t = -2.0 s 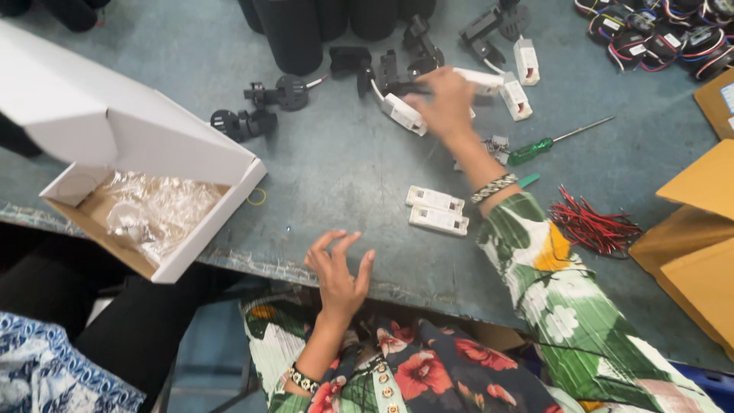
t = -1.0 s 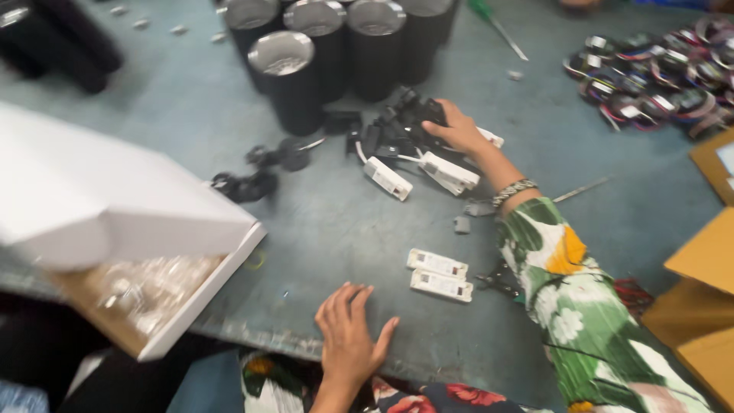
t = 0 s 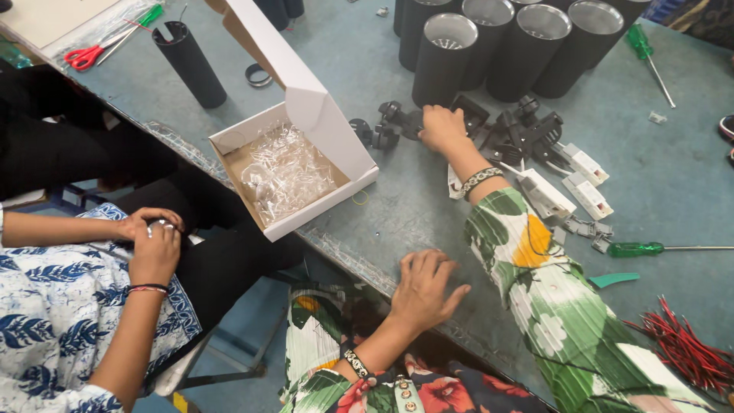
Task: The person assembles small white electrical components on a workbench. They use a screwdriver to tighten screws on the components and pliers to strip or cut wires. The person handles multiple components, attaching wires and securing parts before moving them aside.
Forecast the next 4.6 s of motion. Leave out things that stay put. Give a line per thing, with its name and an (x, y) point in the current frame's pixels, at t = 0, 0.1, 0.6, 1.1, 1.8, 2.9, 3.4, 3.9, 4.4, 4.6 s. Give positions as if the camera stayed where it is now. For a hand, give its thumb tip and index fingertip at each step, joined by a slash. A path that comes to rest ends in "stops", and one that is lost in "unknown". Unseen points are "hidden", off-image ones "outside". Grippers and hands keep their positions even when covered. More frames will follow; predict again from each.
black track adapter with short wire: (404, 119) (405, 125) (398, 133) (402, 135) (424, 153) (419, 264) (439, 266) (428, 267) (422, 265) (422, 265)
green-handled wire stripper pliers: (602, 282) (602, 282) (602, 282) (602, 282) (602, 282) (602, 282) (602, 282) (602, 282) (616, 280) (612, 296)
left hand: (464, 289)/(453, 264) (465, 289)/(454, 265) (460, 289)/(452, 271) (457, 287)/(449, 271) (443, 272)/(437, 256) (469, 292)/(464, 281) (473, 297)/(469, 292) (471, 297)/(469, 291) (466, 295)/(463, 289) (465, 294)/(463, 287)
right hand: (424, 136)/(426, 115) (429, 141)/(426, 120) (426, 146)/(422, 139) (432, 179)/(440, 168) (437, 170)/(445, 167) (474, 285)/(476, 285) (488, 296)/(492, 294) (587, 345)/(584, 260) (611, 309)/(636, 289) (539, 302)/(550, 296)

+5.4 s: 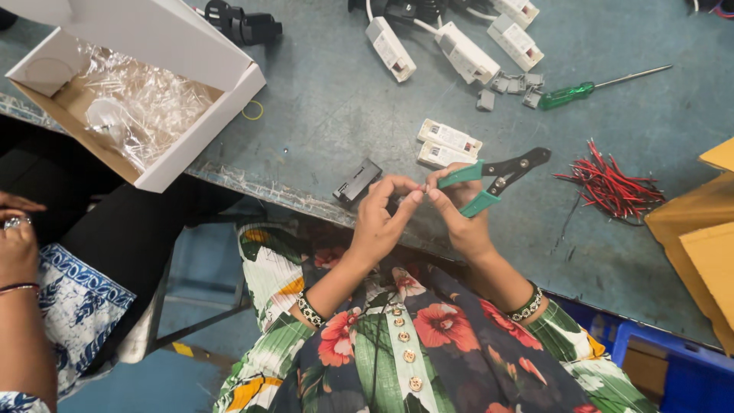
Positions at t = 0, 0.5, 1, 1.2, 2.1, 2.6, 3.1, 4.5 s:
green-handled wire stripper pliers: (495, 178) (452, 196) (442, 200) (442, 200) (459, 204) (462, 204) (456, 205) (538, 163)
right hand: (431, 193)/(445, 173) (462, 214)/(478, 172) (455, 222)/(469, 181) (454, 223)/(467, 181) (457, 212)/(469, 198) (465, 225)/(475, 190) (467, 229)/(474, 191) (518, 192)/(568, 164)

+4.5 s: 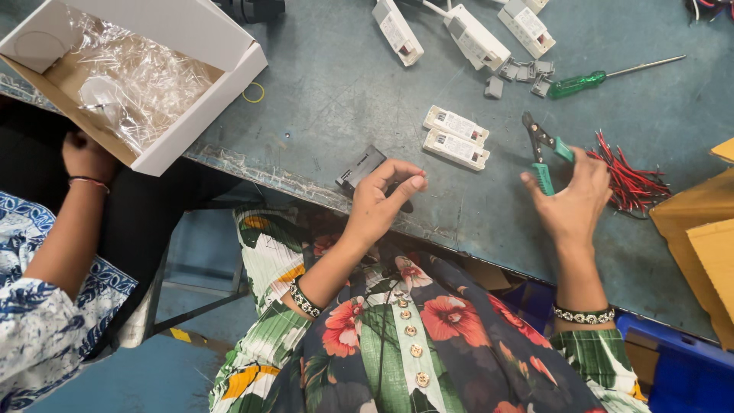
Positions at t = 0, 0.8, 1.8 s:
right hand: (519, 178)/(571, 150) (436, 190)/(437, 184) (452, 182)/(455, 177)

